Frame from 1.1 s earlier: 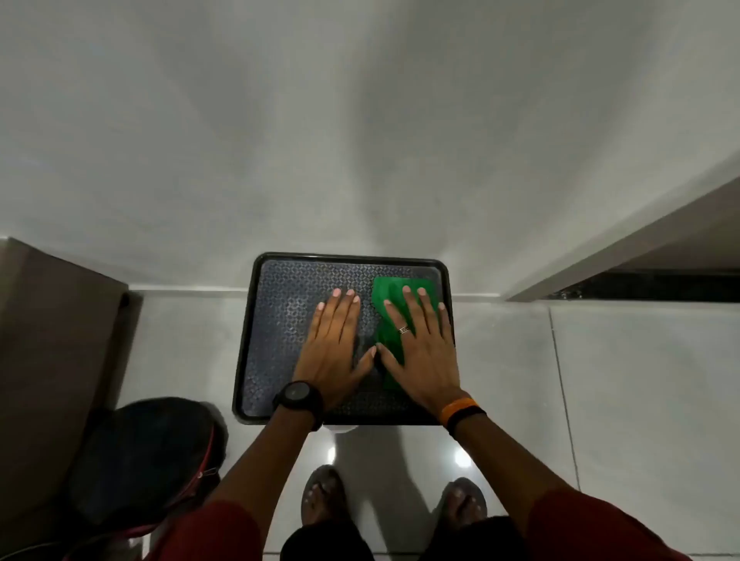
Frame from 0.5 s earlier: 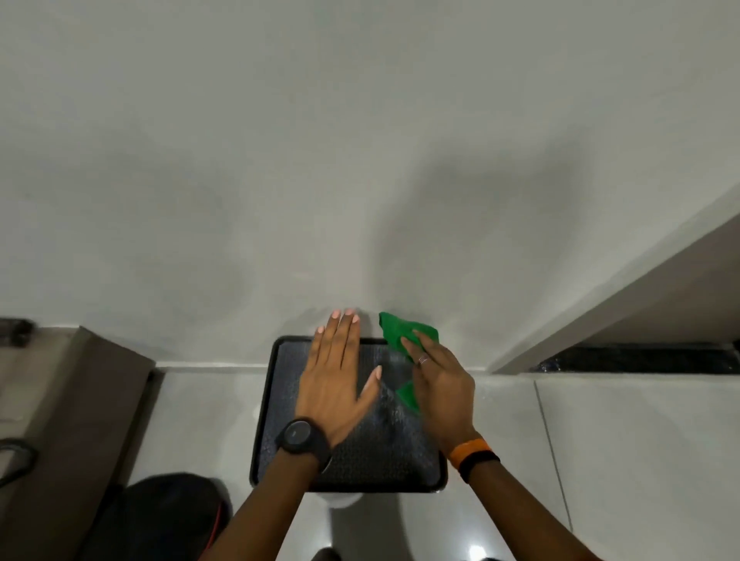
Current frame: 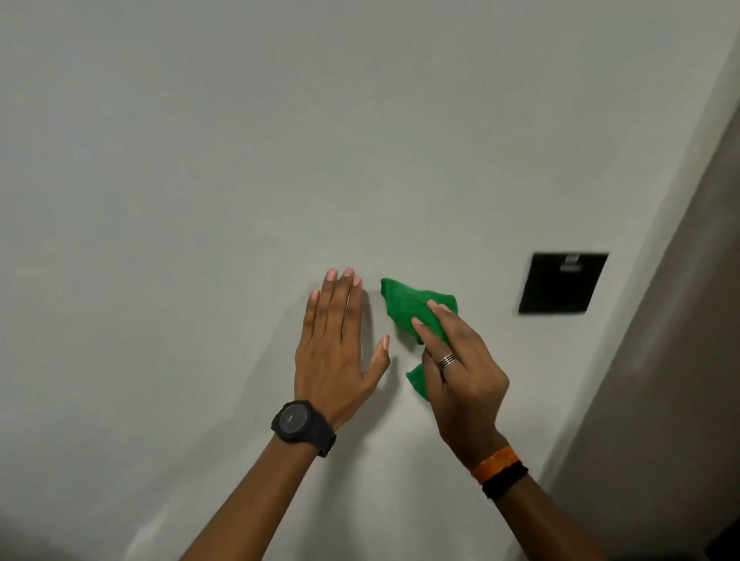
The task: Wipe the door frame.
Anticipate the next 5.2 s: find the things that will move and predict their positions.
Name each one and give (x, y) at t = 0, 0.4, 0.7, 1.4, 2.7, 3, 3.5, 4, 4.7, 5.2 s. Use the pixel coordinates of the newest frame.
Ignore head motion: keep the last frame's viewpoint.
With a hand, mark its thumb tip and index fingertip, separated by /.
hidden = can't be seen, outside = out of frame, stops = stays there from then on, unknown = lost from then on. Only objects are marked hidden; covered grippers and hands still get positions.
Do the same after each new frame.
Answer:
green cloth rag: (421, 324) outside outside outside outside outside outside (718, 227) (685, 288) (655, 349)
left hand: (383, 332)/(351, 277) (438, 2)/outside outside outside (716, 57)/outside (664, 74)/outside (639, 138)/(668, 57) (620, 178)/(650, 115) (608, 241)/(626, 189) (608, 296)/(619, 252)
right hand: (438, 334)/(425, 318) outside outside outside outside outside (704, 180)/outside (674, 238)/(735, 181) (651, 292)/(702, 250) (629, 355)/(671, 324)

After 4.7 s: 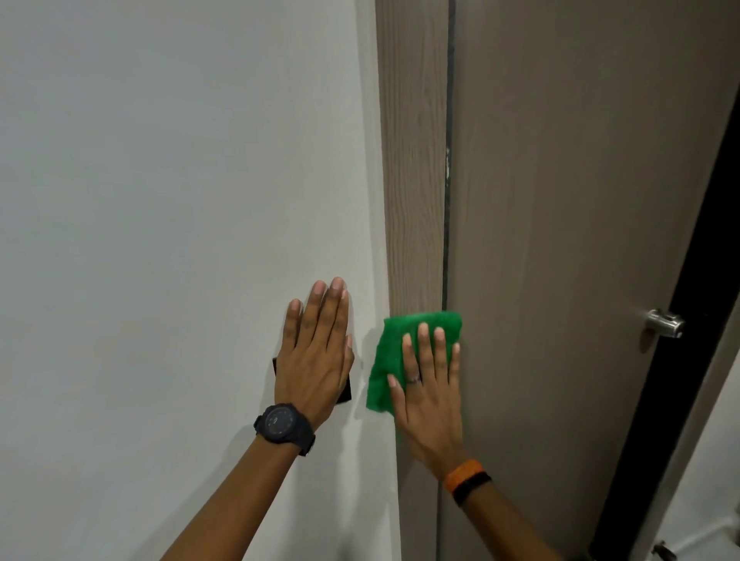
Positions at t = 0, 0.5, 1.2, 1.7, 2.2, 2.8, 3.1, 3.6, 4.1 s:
green cloth rag: (415, 364) (416, 421) (419, 439) (416, 405) (422, 373) (422, 157) (417, 120) (416, 52) (418, 200)
left hand: (343, 332)/(337, 286) (362, 380)/(356, 340) (381, 463)/(379, 409) (370, 443)/(371, 395) (392, 417)/(381, 368) (369, 185)/(356, 126) (325, 145)/(313, 70) (317, 103)/(293, 21) (304, 168)/(279, 94)
right hand: (396, 370)/(419, 328) (401, 429)/(423, 394) (396, 449)/(422, 419) (390, 418)/(418, 389) (396, 390)/(414, 355) (387, 156)/(407, 94) (388, 118)/(414, 53) (383, 34)/outside (407, 204)/(409, 148)

